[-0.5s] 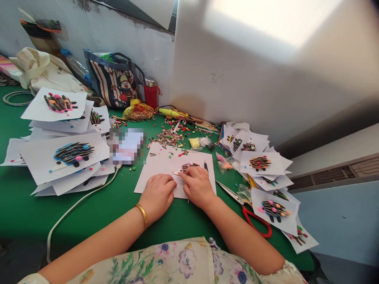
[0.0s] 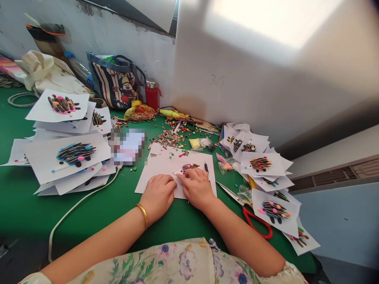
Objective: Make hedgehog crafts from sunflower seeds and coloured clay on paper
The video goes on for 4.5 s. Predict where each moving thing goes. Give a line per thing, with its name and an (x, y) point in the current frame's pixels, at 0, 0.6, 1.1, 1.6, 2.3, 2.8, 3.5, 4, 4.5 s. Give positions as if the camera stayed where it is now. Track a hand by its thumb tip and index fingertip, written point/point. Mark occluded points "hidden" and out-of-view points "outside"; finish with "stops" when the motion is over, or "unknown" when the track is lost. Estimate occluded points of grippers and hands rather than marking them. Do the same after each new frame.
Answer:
small bag of pink clay: (220, 159) (220, 159) (220, 159) (220, 159) (220, 159) (221, 158) (196, 174) (199, 175) (195, 172)
left hand: (172, 189)/(176, 188) (172, 188)/(178, 187) (177, 188)/(180, 188) (186, 204)/(191, 201) (189, 199)/(187, 202) (194, 192)/(198, 194) (190, 167)/(189, 168) (193, 171)/(190, 172) (194, 171)/(192, 173)
right hand: (184, 183)/(177, 175) (210, 171)/(203, 164) (210, 171)/(206, 169) (214, 180)/(210, 181) (228, 171)/(227, 168) (226, 160)/(224, 157) (200, 173)/(194, 170) (190, 179)/(199, 171) (196, 174)/(196, 176)

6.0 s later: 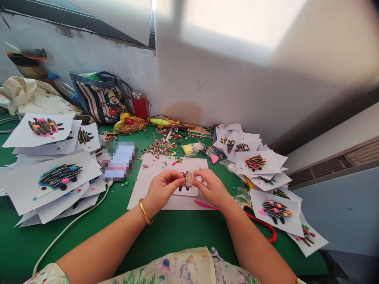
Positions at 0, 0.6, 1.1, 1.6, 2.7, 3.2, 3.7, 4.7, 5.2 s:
small bag of peach clay: (191, 179) (190, 183) (188, 181) (188, 183) (189, 189) (187, 182) stops
left hand: (185, 179)/(182, 179) (184, 183)/(190, 179) (183, 183)/(186, 182) (185, 186)/(189, 184) (187, 191)/(190, 189) (183, 182)/(187, 182) (186, 187)/(189, 185) (186, 185)/(187, 186) (185, 183)/(184, 183)
right hand: (193, 181)/(190, 178) (192, 182)/(187, 183) (187, 190)/(185, 175) (191, 184)/(185, 180) (190, 189)/(188, 197) (191, 188)/(188, 179) (191, 187)/(187, 175) (190, 186)/(186, 188) (192, 184)/(188, 184)

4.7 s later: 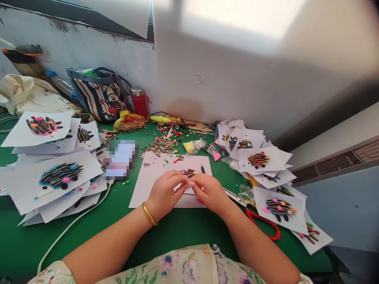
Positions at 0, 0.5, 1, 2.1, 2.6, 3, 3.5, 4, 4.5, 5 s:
small bag of peach clay: (190, 185) (190, 182) (190, 181) (219, 163) (225, 168) stops
left hand: (188, 183)/(189, 184) (187, 181)/(186, 181) (185, 180)/(187, 181) (184, 174)/(185, 168) (186, 176)/(184, 183) (179, 164)/(190, 177) (149, 155)/(177, 159) (151, 160)/(181, 163) (151, 162)/(186, 164) (147, 162)/(182, 161)
right hand: (192, 184)/(187, 186) (194, 182)/(190, 182) (194, 183)/(191, 187) (223, 166)/(219, 163) (190, 179)/(183, 173) (184, 172)/(181, 171) (153, 217)/(152, 182) (156, 226)/(156, 183) (162, 212)/(166, 174) (163, 214)/(161, 180)

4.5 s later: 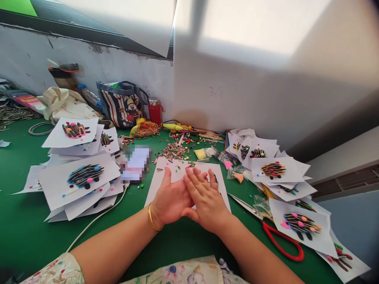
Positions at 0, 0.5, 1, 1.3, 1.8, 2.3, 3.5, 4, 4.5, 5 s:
small pinch of pinkish clay: hidden hidden hidden hidden hidden hidden hidden (190, 189) (196, 184) (195, 183)
left hand: (168, 165)/(201, 170) (164, 165)/(197, 166) (165, 166)/(192, 165) (164, 165)/(192, 165) (171, 167)/(198, 171) (170, 167)/(196, 168) (174, 167)/(201, 172) (176, 167)/(200, 170) (198, 182)/(200, 187) (197, 181)/(199, 188)
right hand: (179, 216)/(183, 178) (180, 218)/(178, 183) (177, 228)/(173, 188) (177, 223)/(176, 184) (176, 224)/(178, 183) (180, 215)/(181, 180) (180, 212)/(180, 181) (195, 191)/(186, 184) (197, 188)/(196, 175) (197, 188)/(193, 184)

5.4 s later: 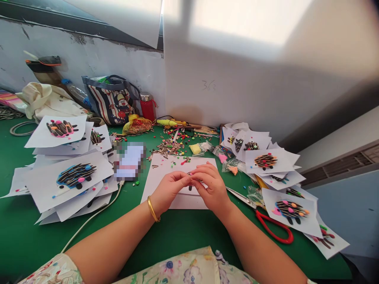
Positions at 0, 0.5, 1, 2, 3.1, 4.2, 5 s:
right hand: (194, 180)/(189, 179) (193, 180)/(192, 175) (201, 175)/(197, 174) (201, 175)/(197, 173) (200, 175)/(196, 174) (192, 180)/(190, 180) (191, 182)/(187, 176)

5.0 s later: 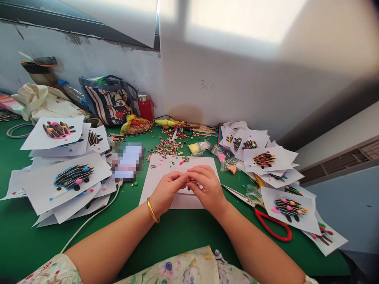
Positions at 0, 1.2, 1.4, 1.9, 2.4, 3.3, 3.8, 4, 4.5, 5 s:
right hand: (189, 181)/(184, 176) (191, 180)/(189, 180) (190, 181)/(189, 181) (196, 178)/(190, 174) (190, 180)/(187, 180) (191, 179)/(186, 176) (191, 180)/(189, 181) (196, 177)/(194, 177) (188, 184)/(182, 177) (195, 178)/(191, 176)

